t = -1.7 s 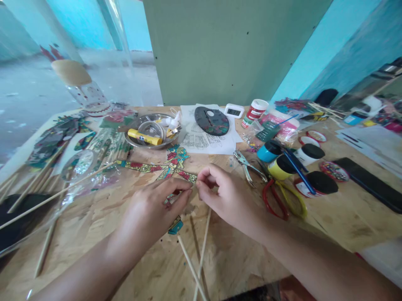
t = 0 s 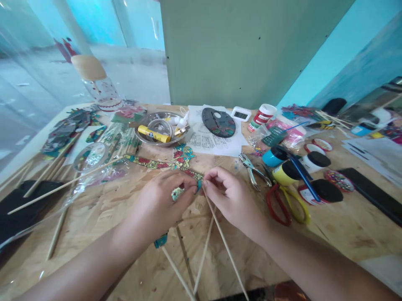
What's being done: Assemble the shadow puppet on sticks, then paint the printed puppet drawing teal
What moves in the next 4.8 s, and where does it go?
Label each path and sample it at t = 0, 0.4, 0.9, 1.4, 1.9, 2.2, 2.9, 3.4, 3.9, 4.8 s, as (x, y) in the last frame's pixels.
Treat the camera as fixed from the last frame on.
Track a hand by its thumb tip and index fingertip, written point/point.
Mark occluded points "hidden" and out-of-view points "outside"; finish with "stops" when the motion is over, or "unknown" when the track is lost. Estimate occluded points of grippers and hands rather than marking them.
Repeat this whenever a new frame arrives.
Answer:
colorful shadow puppet on sticks: (176, 168) (177, 167) (177, 166) (176, 166) (177, 175) (179, 178) (188, 168) (193, 163) hidden (242, 94)
left hand: (194, 187)/(195, 189) (198, 191)/(200, 188) (197, 195)/(200, 192) (199, 194)/(202, 193) (166, 164)/(166, 157) (181, 169)/(175, 160) (186, 160)/(179, 156) (130, 124)/(142, 123) (107, 169)/(114, 165) (182, 166)/(184, 161)
right hand: (206, 182)/(204, 185) (204, 182)/(205, 187) (203, 184)/(202, 191) (201, 184)/(202, 191) (220, 160)/(218, 167) (213, 165)/(212, 169) (198, 136)/(191, 145) (211, 111)/(208, 127) unknown

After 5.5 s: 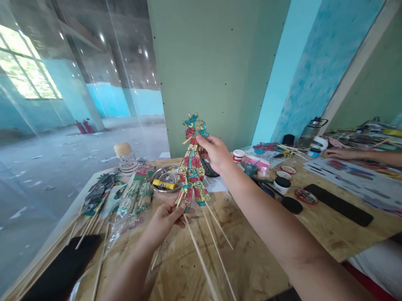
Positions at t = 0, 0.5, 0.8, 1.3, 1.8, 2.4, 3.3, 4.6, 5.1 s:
colorful shadow puppet on sticks: (193, 166) (194, 176) (190, 178) (183, 179) (191, 190) (196, 186) (194, 186) (192, 182) (196, 180)
left hand: (188, 204)/(189, 206) (187, 199)/(182, 185) (192, 184)/(191, 179) (179, 173)/(180, 177) (188, 186)/(186, 193) (197, 193)/(193, 201) (193, 202)/(196, 205) (189, 197)/(191, 197) (180, 193)/(179, 194)
right hand: (195, 135)/(198, 143) (192, 151)/(196, 158) (195, 150)/(193, 161) (203, 176)/(196, 184) (193, 193)/(190, 189) (197, 185)/(196, 181) (198, 184)/(197, 182) (197, 186)/(196, 187) (201, 182)/(200, 182)

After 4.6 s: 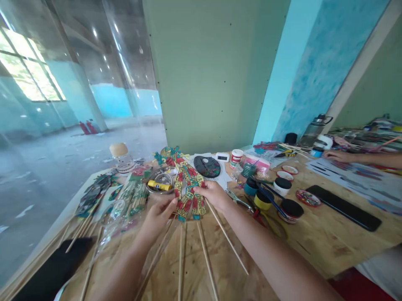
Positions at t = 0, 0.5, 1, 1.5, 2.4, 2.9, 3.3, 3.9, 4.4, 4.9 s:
colorful shadow puppet on sticks: (187, 183) (191, 181) (188, 195) (195, 194) (202, 191) (203, 188) (204, 186) (209, 181) (193, 195) (192, 200)
left hand: (181, 199)/(185, 199) (173, 195)/(173, 195) (186, 208)/(187, 210) (185, 206)/(187, 208) (189, 213)/(191, 213) (195, 222)/(195, 220) (198, 227)/(196, 229) (189, 211)/(188, 219) (185, 205)/(184, 189) (186, 204)/(188, 198)
right hand: (191, 188)/(191, 188) (195, 184)/(195, 184) (192, 184)/(189, 185) (198, 179)/(198, 177) (201, 176)/(202, 175) (203, 174)/(203, 173) (206, 171)/(205, 169) (211, 168)/(211, 167) (195, 181)/(193, 183) (192, 184)/(193, 190)

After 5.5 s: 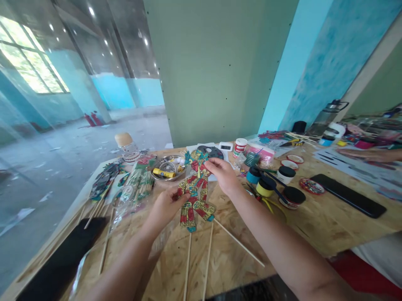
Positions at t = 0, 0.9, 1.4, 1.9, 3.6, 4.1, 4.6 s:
colorful shadow puppet on sticks: (196, 189) (198, 182) (165, 131) (137, 126) (113, 178) stops
left hand: (191, 195)/(191, 196) (188, 192)/(193, 189) (173, 191)/(184, 178) (106, 209)/(129, 201) unknown
right hand: (205, 162)/(205, 162) (206, 157)/(206, 155) (170, 77)/(168, 88) (158, 79)/(161, 83) (207, 204)/(201, 204) (209, 204)/(203, 203) (209, 208)/(202, 208)

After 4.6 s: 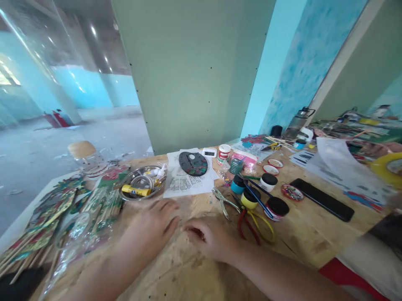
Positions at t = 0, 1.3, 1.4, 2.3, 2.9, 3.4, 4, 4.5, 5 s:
dark oval paint palette: (193, 163) (193, 163) (193, 163) (191, 163) (193, 163) (194, 162) (194, 161) (197, 156) (197, 159)
printed puppet drawing sheet with clip: (187, 181) (187, 181) (187, 181) (187, 181) (187, 181) (187, 181) (187, 181) (183, 174) (182, 175)
left hand: (172, 219)/(174, 210) (193, 199)/(188, 184) unknown
right hand: (190, 234)/(182, 234) (179, 220)/(175, 210) (182, 195)/(179, 183) (190, 177)/(192, 170) (188, 176)/(193, 164) (189, 175)/(193, 163) (191, 172)/(196, 160) (196, 168)/(202, 155) (199, 172)/(199, 159)

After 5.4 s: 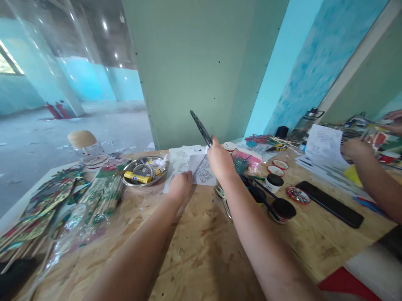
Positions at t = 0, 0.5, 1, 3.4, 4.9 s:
dark oval paint palette: (202, 130) (198, 148) hidden (188, 168) (188, 168)
printed puppet drawing sheet with clip: (185, 167) (180, 161) (131, 233) (162, 266) (147, 284)
left hand: (194, 178)/(190, 178) (180, 164)/(185, 172) (167, 275)/(188, 232) (195, 298)/(203, 290) (161, 209)/(165, 200)
right hand: (212, 150)/(213, 139) (210, 161)/(207, 152) unknown

